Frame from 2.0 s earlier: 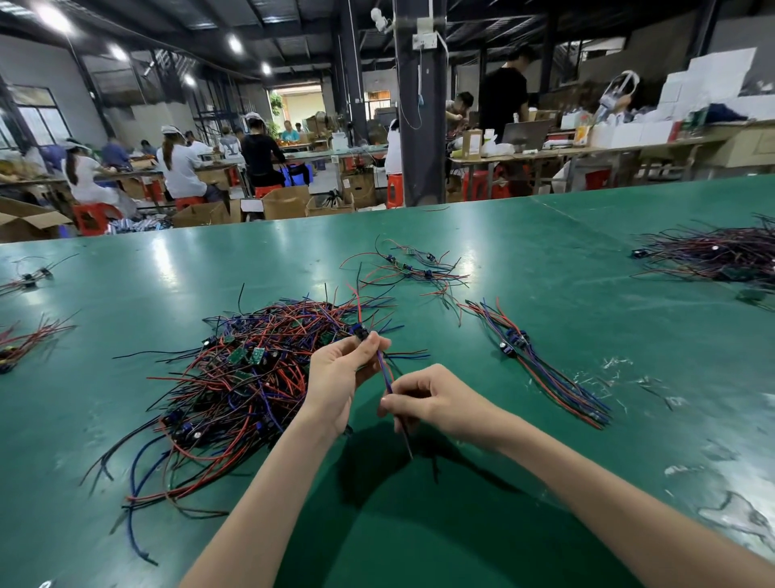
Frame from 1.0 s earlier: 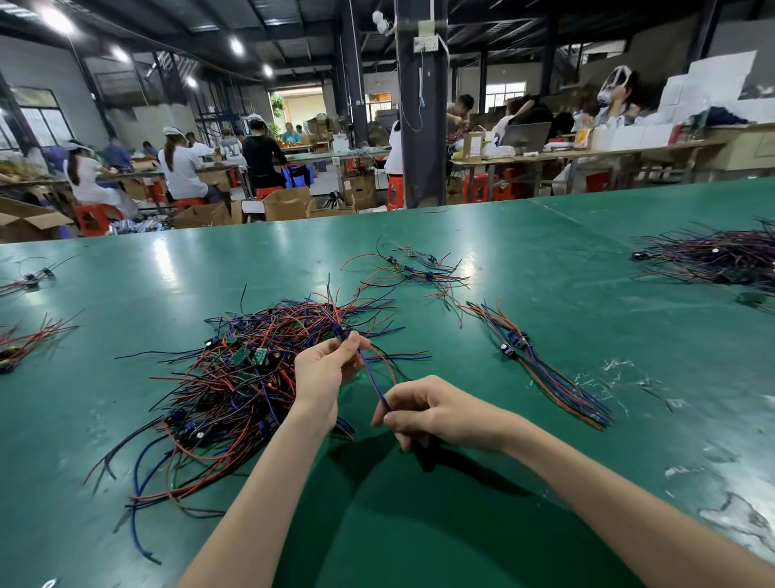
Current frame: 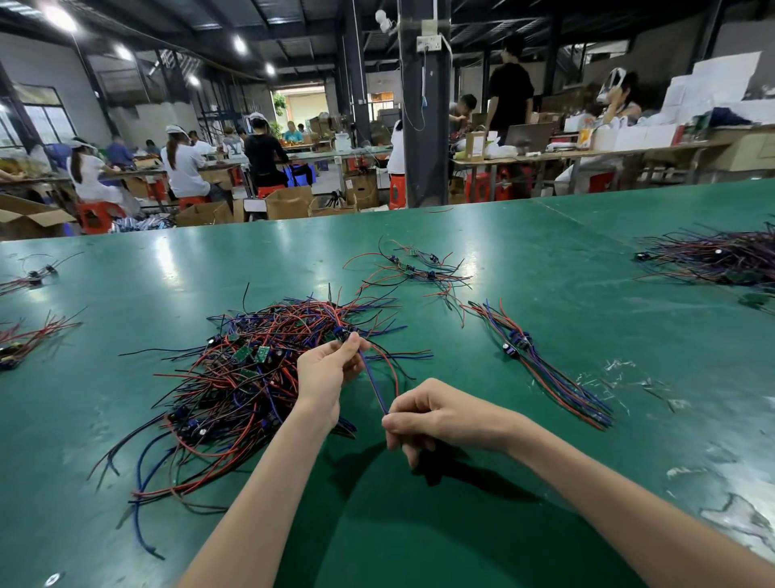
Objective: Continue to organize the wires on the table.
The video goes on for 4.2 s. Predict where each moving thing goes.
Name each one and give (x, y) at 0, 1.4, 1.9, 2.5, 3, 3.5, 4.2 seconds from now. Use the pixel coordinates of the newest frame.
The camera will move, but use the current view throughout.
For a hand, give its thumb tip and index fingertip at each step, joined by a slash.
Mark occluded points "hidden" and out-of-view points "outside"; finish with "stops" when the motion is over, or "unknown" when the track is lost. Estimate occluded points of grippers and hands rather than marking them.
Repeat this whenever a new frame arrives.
small circuit module with red, black and blue wires: (344, 335) (349, 325) (395, 342) (340, 328) (348, 330) (394, 347) (509, 343)
left hand: (359, 335)/(368, 345) (365, 325)/(373, 332) (412, 349)/(418, 360) (354, 329)/(359, 332) (361, 332)/(368, 335) (410, 353)/(418, 358) (406, 357)/(418, 356)
right hand: (378, 420)/(391, 446) (408, 403)/(415, 437) (406, 370)/(404, 391) (379, 421)/(380, 440) (385, 422)/(391, 448) (407, 371)/(413, 384) (516, 351)/(520, 361)

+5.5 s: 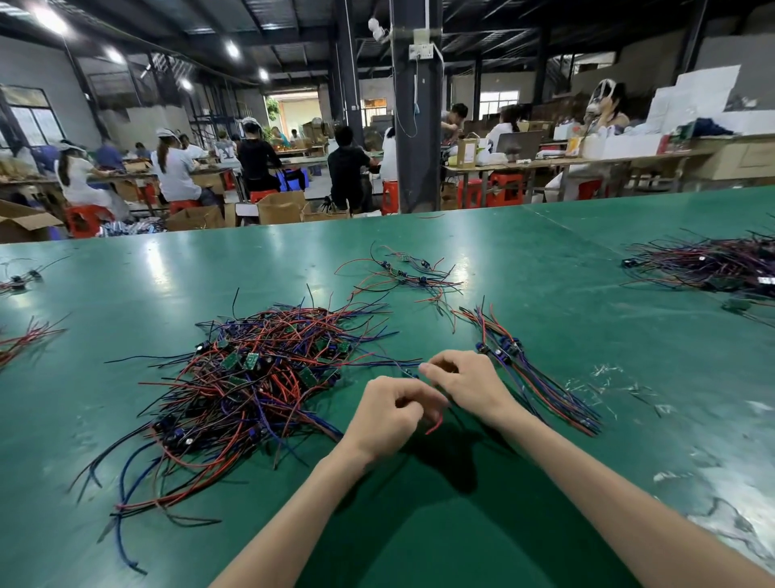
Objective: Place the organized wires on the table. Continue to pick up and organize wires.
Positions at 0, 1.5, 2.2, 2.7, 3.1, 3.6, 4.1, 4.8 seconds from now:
small circuit module with red, black and blue wires: (418, 382) (411, 395) (414, 392) (414, 401) (418, 401) (413, 415) (410, 406) (408, 416)
left hand: (412, 410)/(448, 409) (410, 383)/(419, 380) (410, 380)/(408, 374) (398, 366)/(397, 364) (401, 371)/(393, 365) (407, 371)/(397, 361) (400, 362)/(397, 356) (405, 369)/(404, 364)
right hand: (420, 364)/(425, 372) (419, 365)/(411, 377) (404, 374)/(414, 367) (397, 390)/(398, 386) (399, 387)/(399, 399) (395, 401)/(400, 409) (396, 384)/(384, 396) (393, 397)/(386, 404)

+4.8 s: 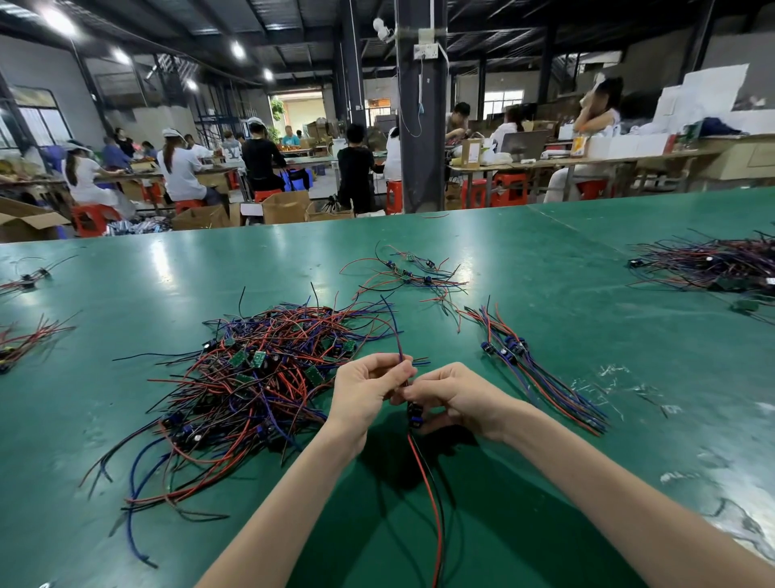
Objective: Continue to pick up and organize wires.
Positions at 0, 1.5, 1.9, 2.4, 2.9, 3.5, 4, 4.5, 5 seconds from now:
small circuit module with red, black and blue wires: (414, 415) (420, 416) (420, 417) (423, 413) (420, 424) (428, 414) stops
left hand: (411, 367)/(410, 362) (412, 366)/(407, 365) (409, 361)/(405, 367) (408, 360)/(399, 367) (354, 332)/(348, 345) (348, 329)/(355, 342) (347, 334)/(355, 346) (350, 333)/(358, 344) (368, 339)/(368, 340)
right hand: (399, 396)/(392, 402) (405, 392)/(403, 408) (402, 392)/(403, 408) (406, 390)/(406, 406) (394, 402)/(398, 417) (406, 395)/(408, 408) (399, 403)/(409, 417) (396, 405)/(408, 420) (402, 395)/(411, 414)

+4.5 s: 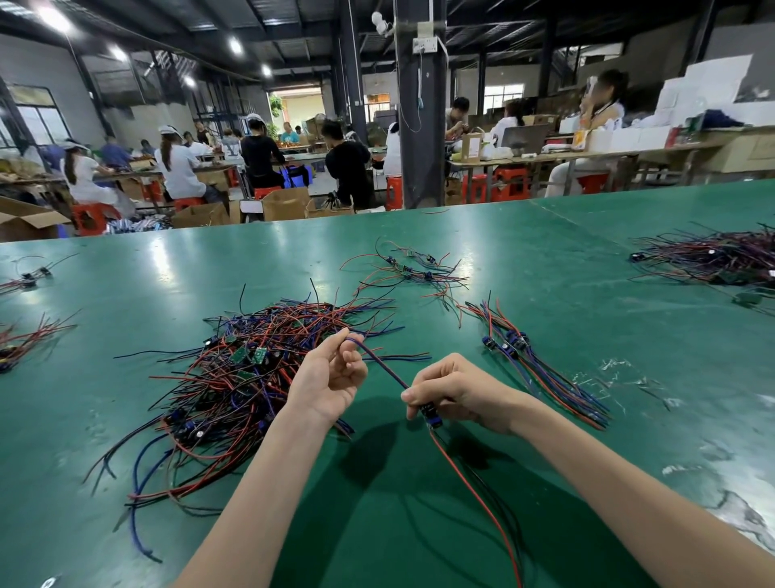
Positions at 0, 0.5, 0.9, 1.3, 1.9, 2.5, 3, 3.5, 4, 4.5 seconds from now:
left hand: (351, 329)/(359, 339) (369, 335)/(369, 336) (372, 337)/(370, 337) (365, 327)/(371, 335) (374, 344)/(374, 341) (363, 341)/(361, 339) (354, 335)/(360, 348) (355, 328)/(358, 334) (351, 324)/(353, 328) (353, 336)/(358, 337)

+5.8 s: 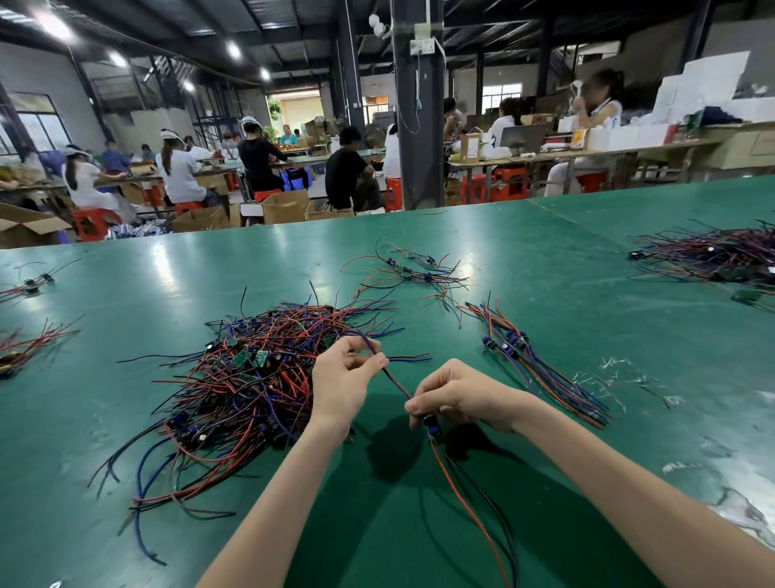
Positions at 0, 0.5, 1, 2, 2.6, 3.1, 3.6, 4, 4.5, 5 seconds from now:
small circuit module with red, black and blue wires: (432, 427) (432, 430) (431, 431) (425, 424) (435, 369) (403, 347) (394, 342) (395, 339) (390, 333) (378, 330)
left hand: (384, 358)/(380, 348) (379, 349)/(387, 352) (376, 354)/(384, 348) (379, 343)/(386, 335) (429, 382)/(439, 386) (411, 361)/(417, 362) (403, 355)/(405, 355) (403, 353)/(407, 356) (397, 347)/(402, 350) (386, 342)/(392, 344)
right hand: (404, 408)/(413, 421) (403, 409)/(412, 422) (404, 409)/(411, 422) (403, 401)/(405, 418) (428, 342)/(421, 356) (420, 340)/(414, 367) (404, 380)/(413, 391) (404, 381)/(403, 393) (398, 389)/(406, 399) (400, 396)/(408, 405)

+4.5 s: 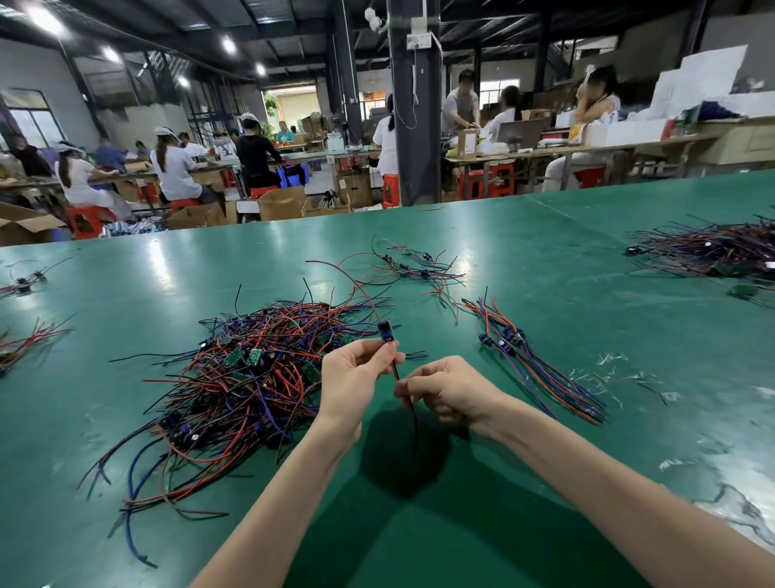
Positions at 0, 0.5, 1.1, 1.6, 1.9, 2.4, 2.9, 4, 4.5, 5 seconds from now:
small circuit module with red, black and blue wires: (385, 331) (373, 328) (357, 321) (346, 319) (339, 316) (332, 315) (326, 315) (327, 320) (325, 321) (335, 322)
left hand: (393, 345)/(398, 348) (382, 340)/(387, 342) (367, 334)/(370, 334) (356, 330)/(360, 330) (350, 328)/(353, 328) (342, 324)/(347, 326) (337, 324)/(342, 325) (338, 329)/(341, 330) (336, 328)/(339, 329) (346, 330)/(349, 331)
right hand: (394, 387)/(402, 397) (396, 394)/(404, 404) (392, 399)/(403, 406) (388, 404)/(397, 408) (392, 407)/(396, 404) (394, 414)/(394, 410) (392, 412)/(390, 409) (373, 411)/(368, 415) (380, 420)/(379, 424) (392, 433)/(393, 435)

